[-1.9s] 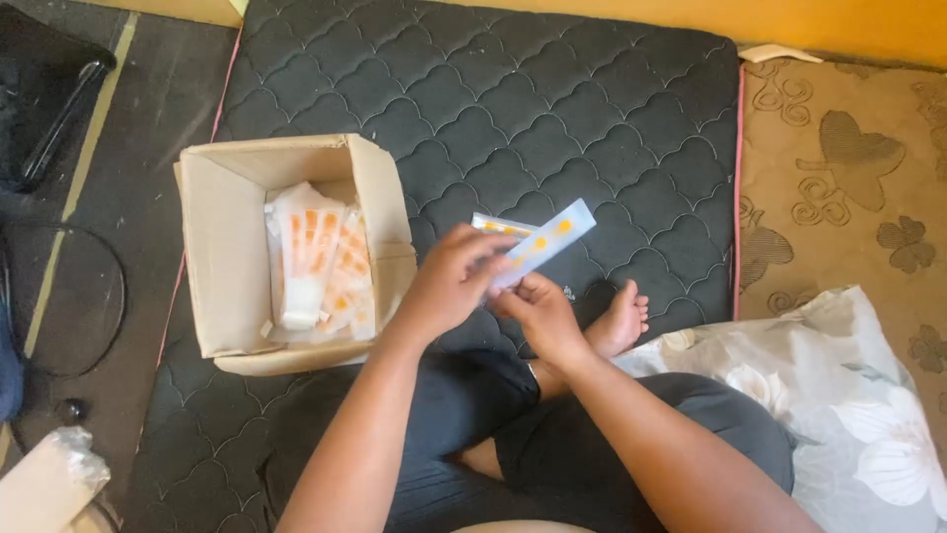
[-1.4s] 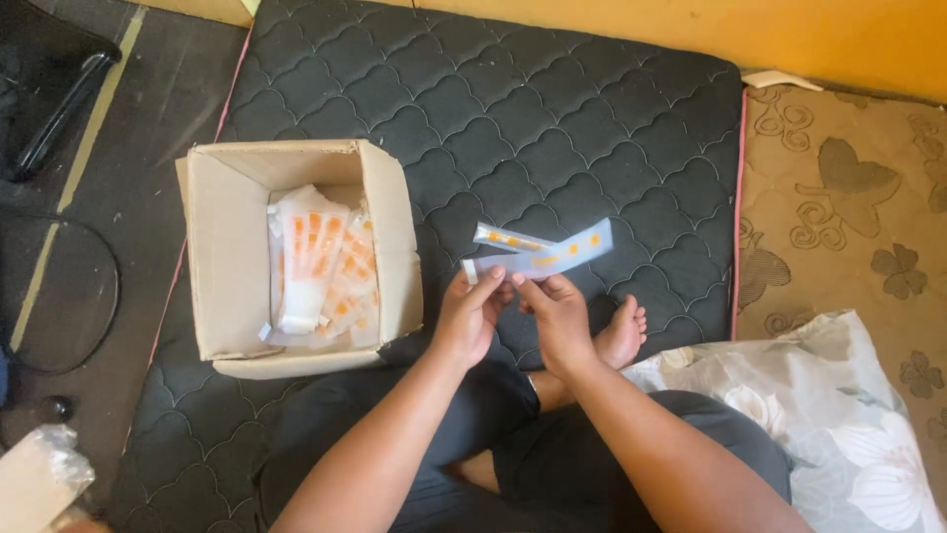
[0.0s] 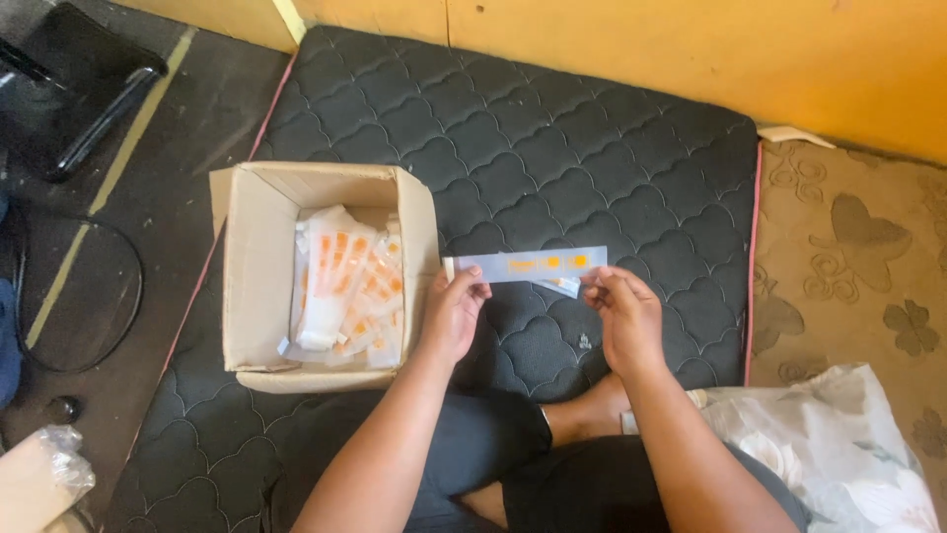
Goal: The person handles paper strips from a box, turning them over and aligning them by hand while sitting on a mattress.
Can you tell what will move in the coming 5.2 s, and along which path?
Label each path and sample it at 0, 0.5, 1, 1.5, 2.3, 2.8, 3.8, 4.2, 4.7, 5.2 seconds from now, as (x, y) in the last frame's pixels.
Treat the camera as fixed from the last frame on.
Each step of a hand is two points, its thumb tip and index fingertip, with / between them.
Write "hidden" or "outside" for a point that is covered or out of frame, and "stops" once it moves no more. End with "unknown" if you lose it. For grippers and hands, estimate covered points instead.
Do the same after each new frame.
translucent strip with orange print: (525, 265) (525, 264) (526, 266) (522, 266) (522, 265) (521, 264) (520, 264) (508, 277) (541, 308) (528, 310)
left hand: (481, 265)/(469, 266) (477, 266)/(468, 266) (477, 267)/(469, 265) (474, 265)/(466, 265) (475, 263)/(466, 263) (473, 263)/(465, 263) (474, 259)/(470, 263) (507, 269)/(505, 270) (534, 293)/(532, 297) (524, 292)/(526, 299)
right hand: (604, 271)/(597, 270) (604, 271)/(604, 263) (605, 274)/(606, 264) (599, 274)/(601, 265) (601, 273)/(601, 265) (600, 273)/(600, 265) (597, 276)/(597, 268) (568, 293)/(566, 271) (543, 296)/(535, 306) (538, 304)/(528, 315)

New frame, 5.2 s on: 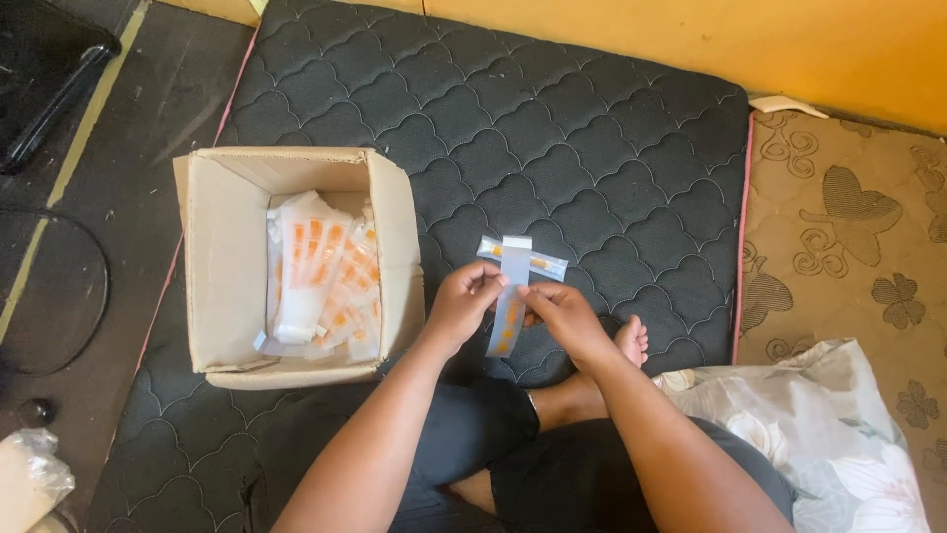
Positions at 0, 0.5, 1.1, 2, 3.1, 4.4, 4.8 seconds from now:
translucent strip with orange print: (511, 296) (485, 290) (484, 287) (484, 288) (490, 281) (519, 277) (579, 258)
left hand: (506, 278)/(508, 285) (473, 253)/(477, 257) (472, 250)/(474, 256) (474, 251)/(475, 257) (464, 245)/(477, 242) (480, 261)/(496, 257) (528, 300)/(530, 289)
right hand: (521, 290)/(511, 302) (503, 333)/(495, 339) (497, 368)/(492, 361) (496, 369)/(493, 363) (485, 359)/(482, 342) (487, 322)/(493, 297) (528, 281)/(539, 269)

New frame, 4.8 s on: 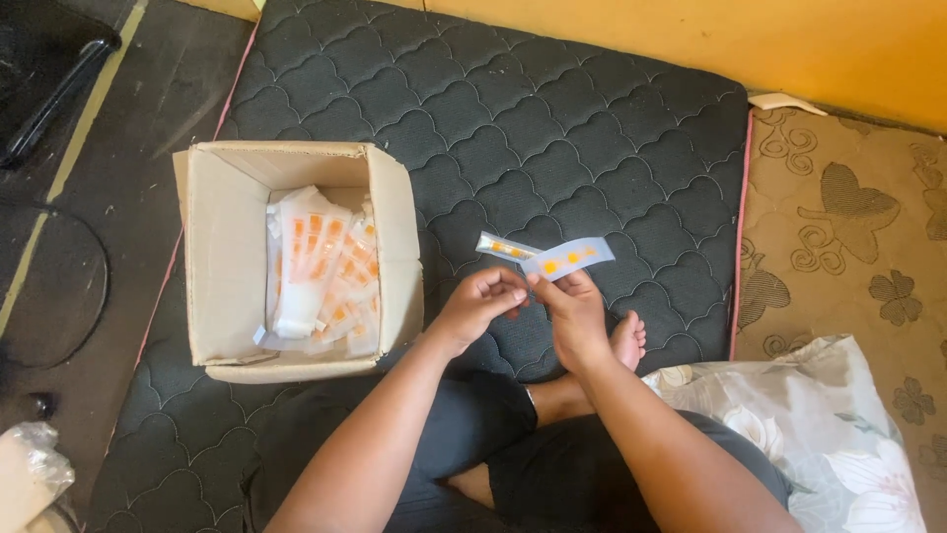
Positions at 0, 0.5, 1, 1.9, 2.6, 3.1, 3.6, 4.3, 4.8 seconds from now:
translucent strip with orange print: (577, 253) (569, 260) (534, 263) (524, 253) (524, 250) (523, 248) (518, 247) (522, 305) (513, 319)
left hand: (526, 295)/(528, 285) (528, 290)/(529, 284) (455, 263)/(453, 265) (440, 256)/(438, 259) (440, 255)/(440, 253) (439, 248)/(440, 245) (433, 239)/(438, 240) (500, 276)/(509, 277) (504, 276)/(511, 288)
right hand: (526, 277)/(537, 264) (521, 281)/(527, 274) (561, 256)/(565, 241) (597, 240)/(581, 243) (600, 239)/(582, 246) (596, 242)/(580, 244) (582, 247)/(575, 241) (532, 285)/(531, 301) (526, 277)/(532, 302)

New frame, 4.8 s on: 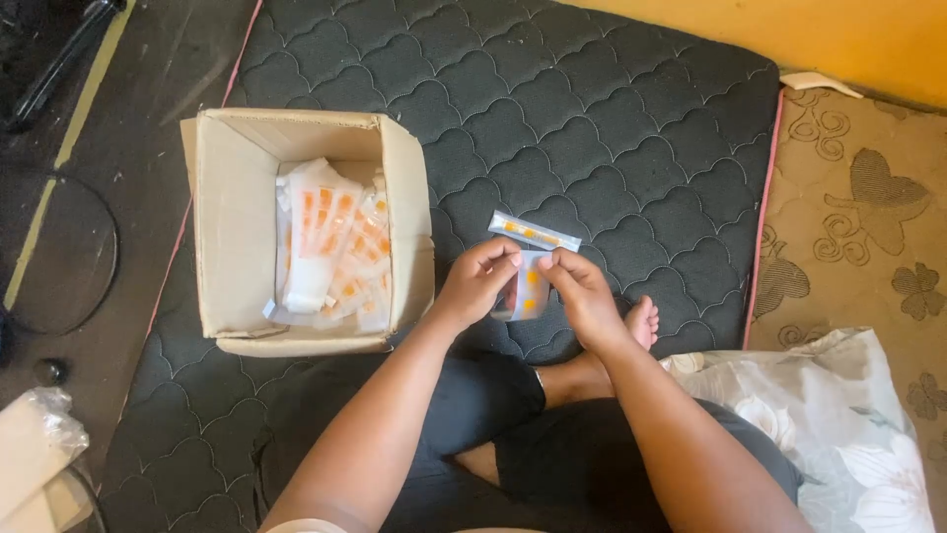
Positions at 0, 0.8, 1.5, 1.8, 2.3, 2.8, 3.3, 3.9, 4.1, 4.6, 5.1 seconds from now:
translucent strip with orange print: (527, 301) (499, 299) (501, 301) (502, 301) stops
left hand: (519, 257)/(526, 269) (478, 224)/(483, 236) (481, 226)/(488, 232) stops
right hand: (542, 258)/(547, 284) (495, 355)/(492, 348) (498, 358)/(492, 350) (499, 358)/(494, 351) (502, 354)/(491, 346) (501, 352)/(491, 343) (505, 350)/(496, 342) (513, 343)/(503, 344) stops

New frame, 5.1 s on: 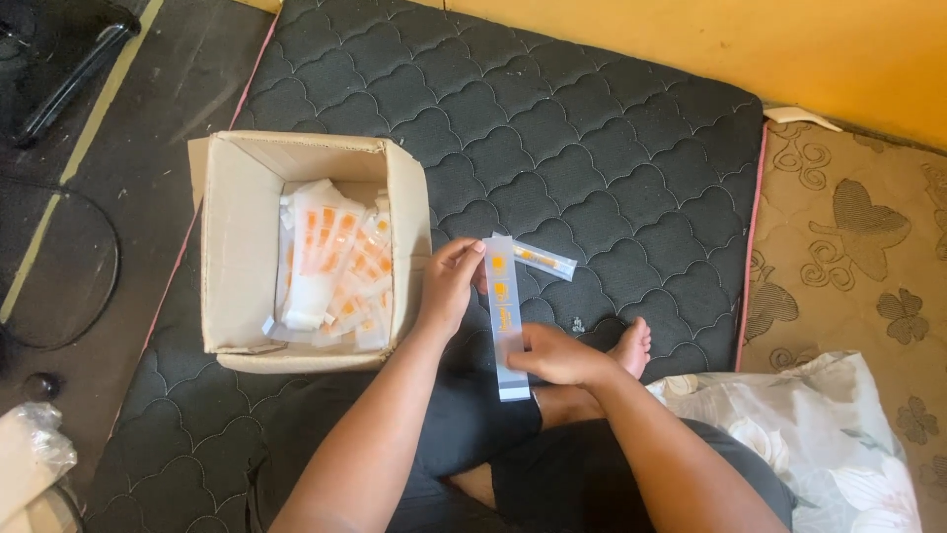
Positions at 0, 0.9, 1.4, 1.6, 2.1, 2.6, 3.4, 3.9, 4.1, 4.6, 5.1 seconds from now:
translucent strip with orange print: (506, 317) (505, 317) (503, 318) (503, 318) (553, 274) (578, 275) (527, 251) stops
left hand: (482, 246)/(492, 251) (484, 246)/(490, 250) (484, 245)/(493, 248) (484, 245)/(492, 246) (489, 249)/(503, 250) (530, 285)/(526, 275) (473, 253)/(465, 248) stops
right hand: (510, 362)/(501, 363) (510, 361)/(499, 364) (501, 363)/(492, 362) (500, 363)/(490, 359) (509, 298)/(514, 301) (545, 282)/(548, 281) (605, 258)/(599, 256) stops

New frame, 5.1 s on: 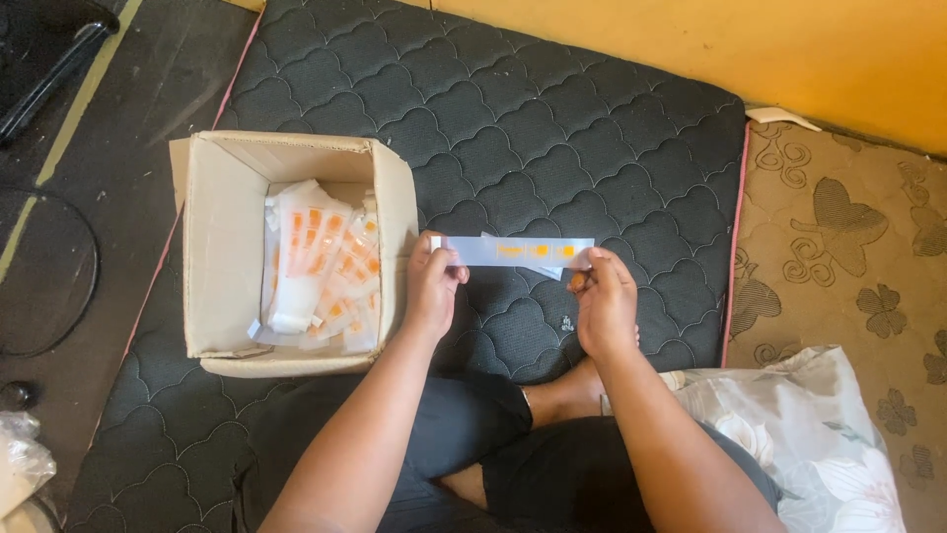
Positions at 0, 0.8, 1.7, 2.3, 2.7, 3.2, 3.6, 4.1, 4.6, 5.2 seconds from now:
translucent strip with orange print: (513, 252) (513, 252) (512, 251) (503, 253) (493, 271) (512, 303) (491, 297) stops
left hand: (457, 250)/(449, 246) (459, 250)/(449, 246) (456, 248)/(448, 243) (453, 244)/(448, 238) (492, 259)/(490, 254) (509, 280)/(506, 288) (482, 255)/(482, 265) (472, 246)/(471, 257) stops
right hand: (595, 253)/(587, 254) (595, 254)/(589, 255) (596, 254)/(588, 255) (579, 260)/(585, 241) (521, 284)/(519, 271) (517, 283)/(516, 301) (494, 319)/(489, 329) (485, 376)/(476, 363) stops

